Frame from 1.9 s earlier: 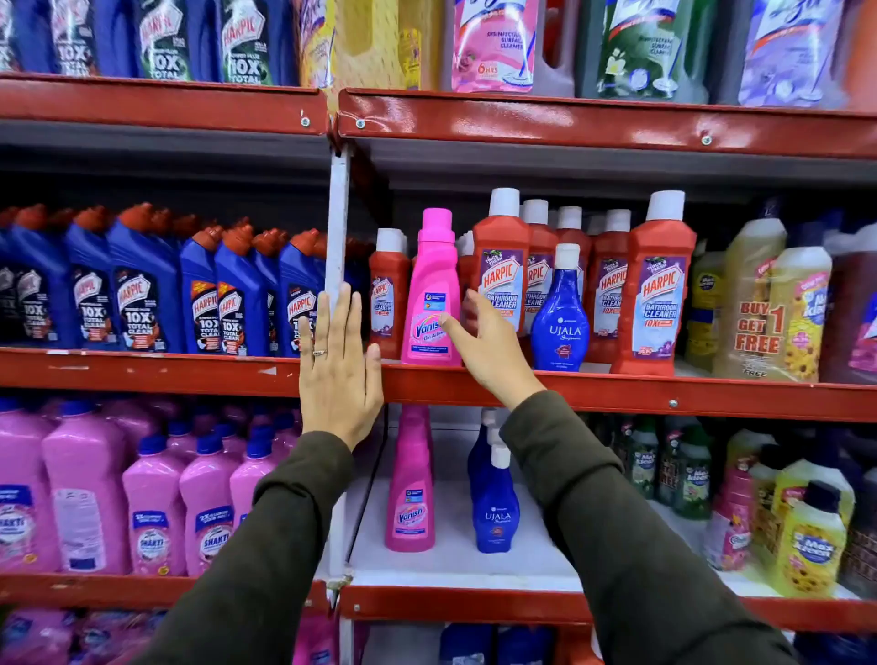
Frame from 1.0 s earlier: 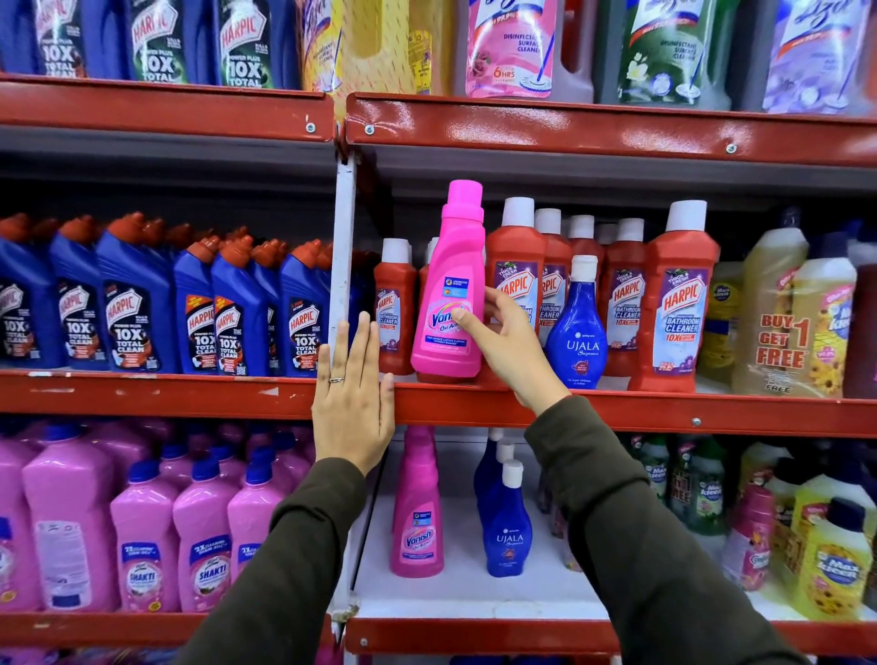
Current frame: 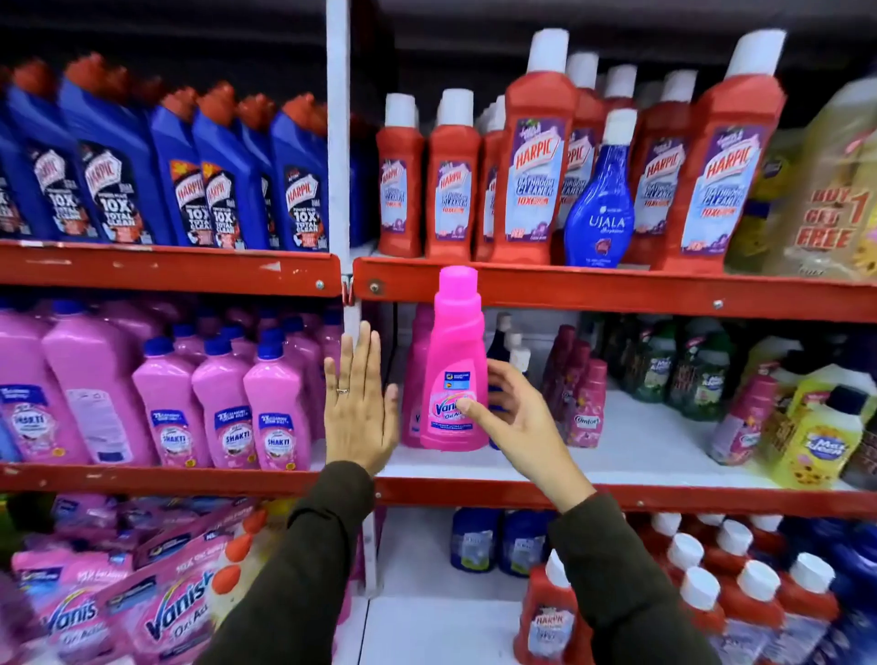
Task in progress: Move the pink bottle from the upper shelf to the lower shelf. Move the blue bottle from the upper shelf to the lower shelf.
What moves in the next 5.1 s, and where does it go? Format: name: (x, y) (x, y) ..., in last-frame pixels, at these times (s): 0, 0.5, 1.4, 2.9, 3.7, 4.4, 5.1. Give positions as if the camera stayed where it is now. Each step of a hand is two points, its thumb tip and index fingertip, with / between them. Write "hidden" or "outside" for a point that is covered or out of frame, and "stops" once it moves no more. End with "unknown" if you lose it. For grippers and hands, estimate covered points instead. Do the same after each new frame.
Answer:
pink Vanish bottle: (454, 362) (434, 405) (427, 408) (447, 415) stops
blue Ujala bottle: (602, 200) (602, 200) (602, 200) (603, 203) (620, 182) (553, 384) (521, 430)
left hand: (385, 383)/(360, 333) (387, 448)/(359, 409) (387, 449)/(361, 408) (510, 252)/(490, 197) (511, 251)/(493, 196) (490, 399)/(477, 348) (497, 453)/(480, 410)
right hand: (462, 399)/(472, 365) (437, 435)/(450, 409) (430, 437)/(442, 409) (617, 230)/(621, 196) (640, 205)/(644, 171) (570, 407)/(574, 365) (533, 447)/(534, 415)

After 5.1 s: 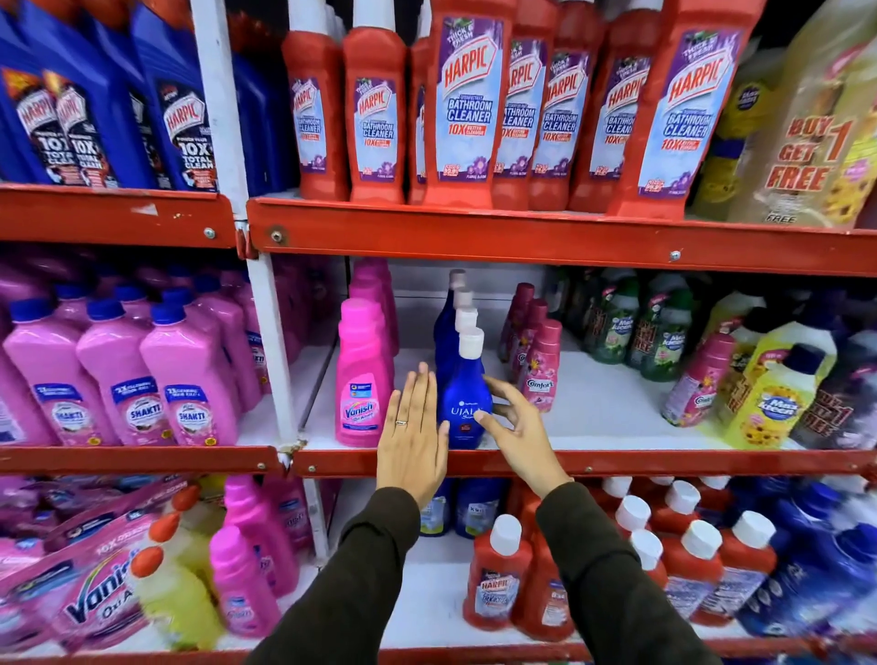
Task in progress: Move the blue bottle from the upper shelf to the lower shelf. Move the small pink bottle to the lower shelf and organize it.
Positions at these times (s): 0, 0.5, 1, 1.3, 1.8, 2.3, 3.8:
small pink Comfort bottle: (697, 380) (697, 380) (697, 380) (697, 380) (696, 380) (626, 370) (557, 395)
left hand: (438, 422)/(421, 376) (439, 425)/(422, 384) (437, 424)/(419, 381) (437, 426)/(418, 383) (438, 424)/(418, 382) (437, 424)/(417, 382) (555, 399)/(526, 378)
right hand: (478, 414)/(481, 380) (480, 413)/(482, 378) (570, 384)/(576, 364) (671, 371)/(702, 354) (694, 372)/(716, 366) (625, 354)/(653, 346) (607, 380)/(556, 385)

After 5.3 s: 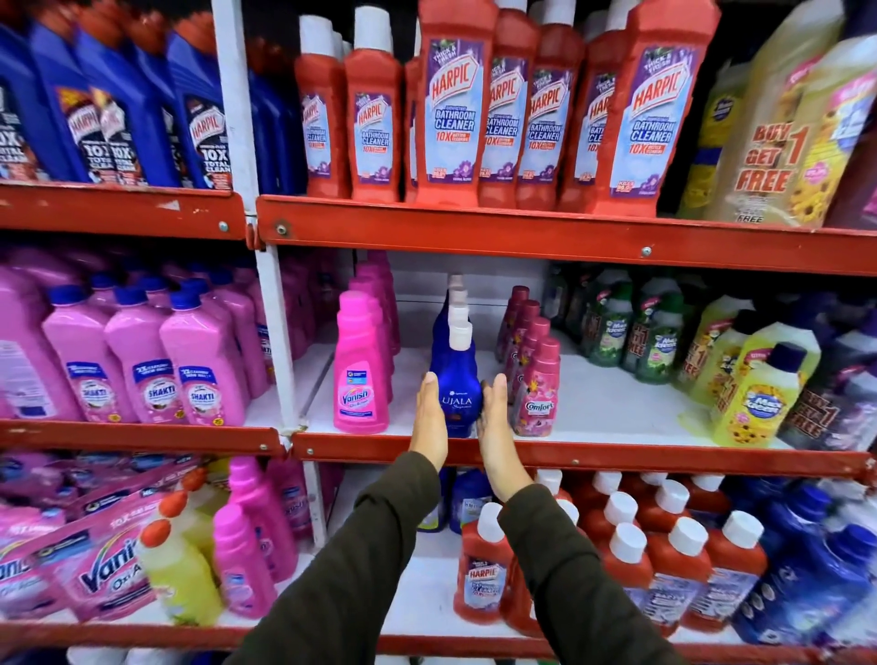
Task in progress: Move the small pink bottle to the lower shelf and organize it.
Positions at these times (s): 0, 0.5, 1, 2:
left hand: (432, 375)/(444, 377) (436, 381)/(439, 377) (396, 391)/(411, 371) (332, 376)/(351, 382)

